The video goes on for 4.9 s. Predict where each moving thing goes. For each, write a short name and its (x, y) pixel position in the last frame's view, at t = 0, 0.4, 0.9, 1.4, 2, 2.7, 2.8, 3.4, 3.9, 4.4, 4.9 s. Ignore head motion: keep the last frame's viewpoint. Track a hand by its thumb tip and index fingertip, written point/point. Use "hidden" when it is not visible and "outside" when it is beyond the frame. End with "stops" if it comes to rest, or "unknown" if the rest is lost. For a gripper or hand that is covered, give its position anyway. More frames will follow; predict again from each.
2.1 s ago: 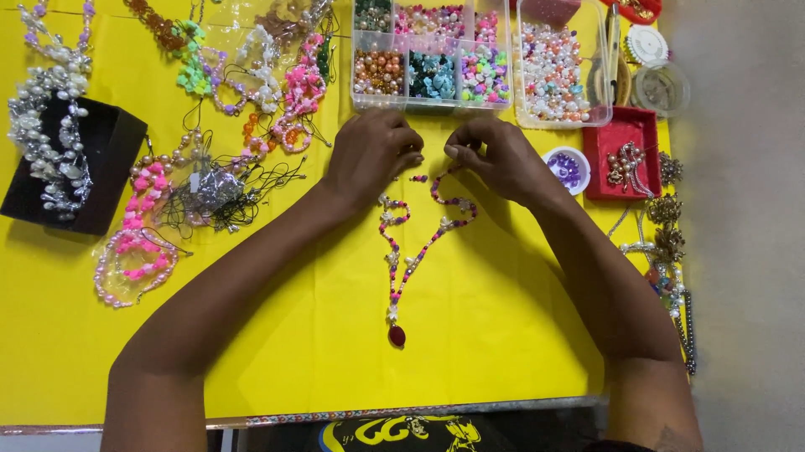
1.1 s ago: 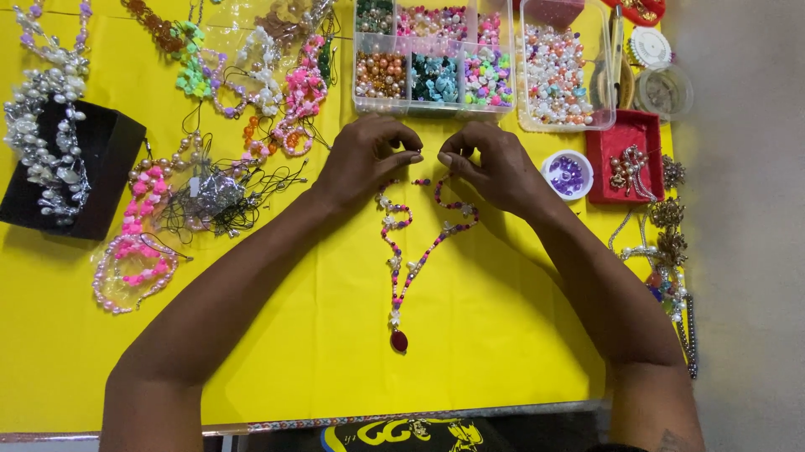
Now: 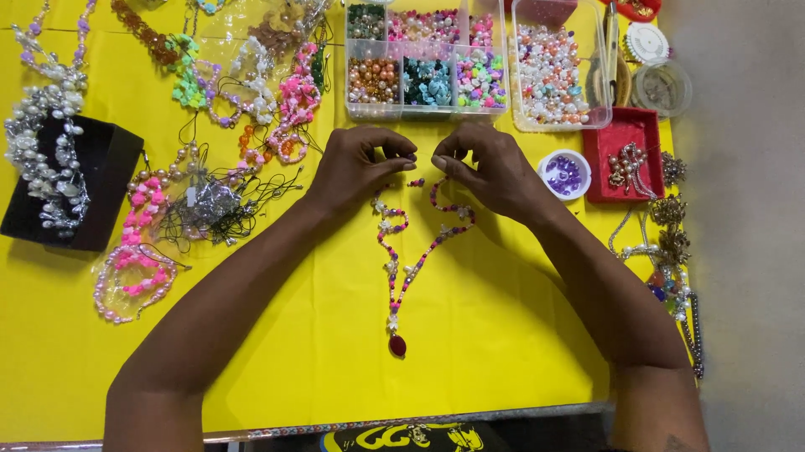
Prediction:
left hand: (413, 163)/(417, 152) (412, 162)/(418, 152) (412, 161)/(419, 149) (413, 163)/(419, 149) (412, 164)/(418, 152) (413, 169)/(419, 158) (412, 167)/(419, 159) (410, 152)/(416, 147) (399, 132)/(395, 128) (399, 132)/(393, 132) (396, 116)/(389, 119)
right hand: (443, 160)/(435, 158) (441, 162)/(434, 160) (439, 164)/(433, 162) (440, 164)/(436, 163) (438, 168)/(437, 167) (432, 171)/(431, 169) (431, 170)/(429, 168) (428, 160)/(426, 158) (431, 182)/(431, 177) (486, 156)/(475, 135) (484, 158)/(482, 159)

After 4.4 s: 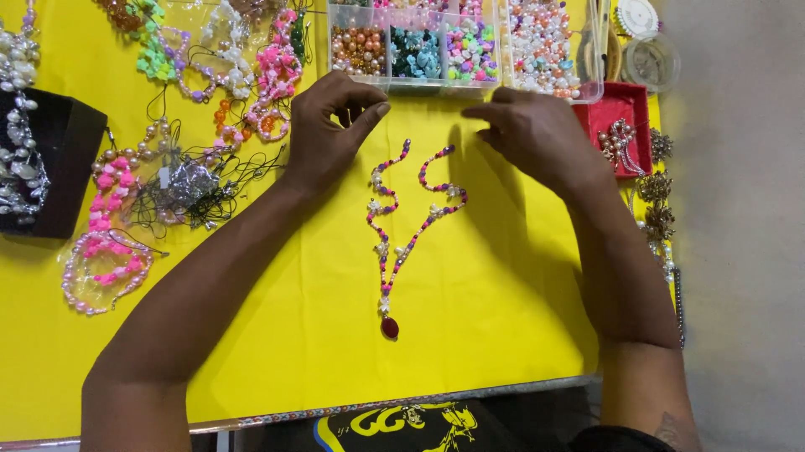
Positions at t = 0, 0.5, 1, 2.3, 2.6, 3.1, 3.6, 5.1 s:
pink and purple beaded necklace with red pendant: (404, 251) (402, 251) (401, 259) (426, 306) (423, 374) (425, 256) (421, 254) (423, 267)
left hand: (387, 106)/(381, 105) (385, 88)/(376, 91) (400, 90)/(386, 89) (247, 97)/(176, 145) (283, 53)/(238, 89) (377, 80)/(370, 77) (411, 189)/(411, 185) (339, 216)/(328, 125)
right hand: (477, 132)/(465, 110) (474, 134)/(472, 136) (481, 149)/(482, 147) (751, 246)/(748, 235) (629, 158)/(633, 152) (444, 103)/(441, 102) (437, 181)/(440, 172) (520, 127)/(530, 108)

